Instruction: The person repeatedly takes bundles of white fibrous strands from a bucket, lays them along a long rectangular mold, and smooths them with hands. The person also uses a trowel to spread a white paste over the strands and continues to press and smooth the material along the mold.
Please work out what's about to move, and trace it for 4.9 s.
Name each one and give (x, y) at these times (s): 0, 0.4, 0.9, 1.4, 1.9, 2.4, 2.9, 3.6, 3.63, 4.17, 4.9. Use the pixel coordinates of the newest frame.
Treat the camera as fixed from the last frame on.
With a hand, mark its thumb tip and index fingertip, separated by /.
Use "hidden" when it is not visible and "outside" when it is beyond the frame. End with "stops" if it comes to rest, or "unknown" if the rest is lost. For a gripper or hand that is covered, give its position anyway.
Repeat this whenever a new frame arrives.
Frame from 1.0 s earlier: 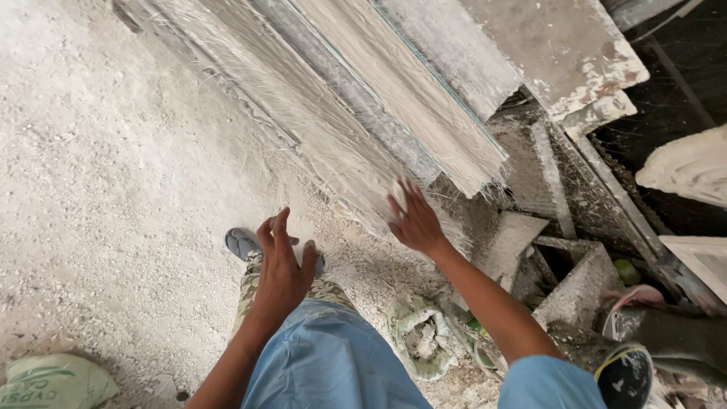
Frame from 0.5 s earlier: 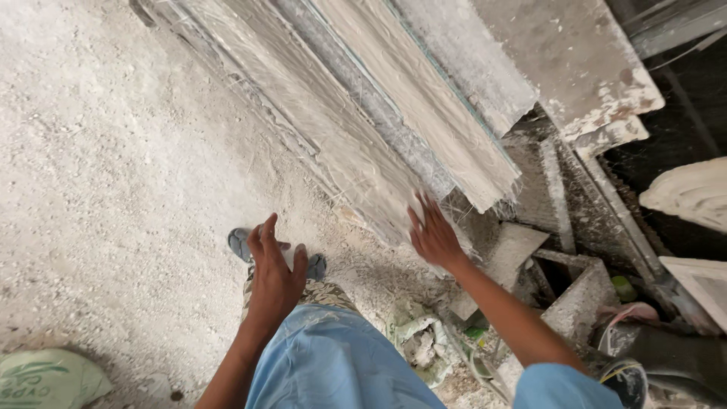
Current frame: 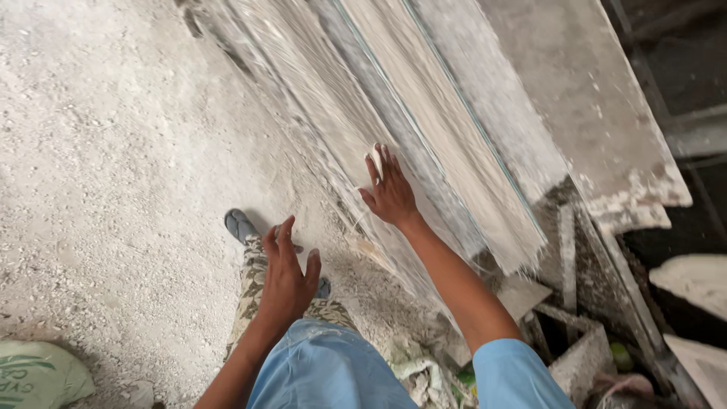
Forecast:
left hand: (315, 253)/(290, 218) (219, 146)/(187, 107) outside outside outside outside outside outside outside outside outside
right hand: (360, 190)/(367, 155) (298, 80)/(301, 37) outside outside outside outside outside outside outside outside outside

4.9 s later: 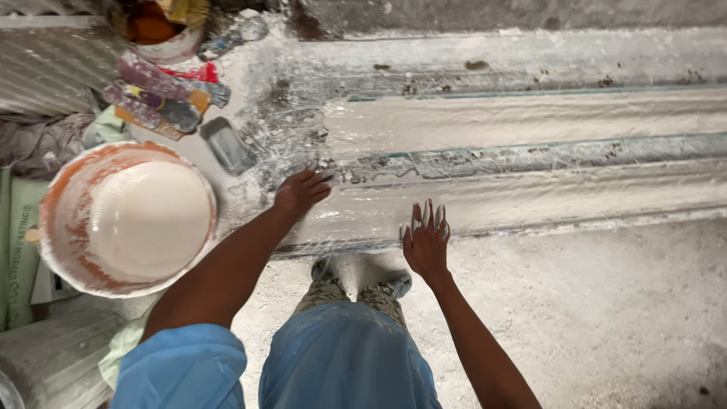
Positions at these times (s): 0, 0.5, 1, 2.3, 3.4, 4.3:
left hand: (306, 164)/(324, 167) (446, 163)/(459, 160) (510, 181)/(527, 171) outside outside outside
right hand: (407, 229)/(418, 206) (458, 236)/(474, 215) (546, 240)/(563, 225) outside outside outside

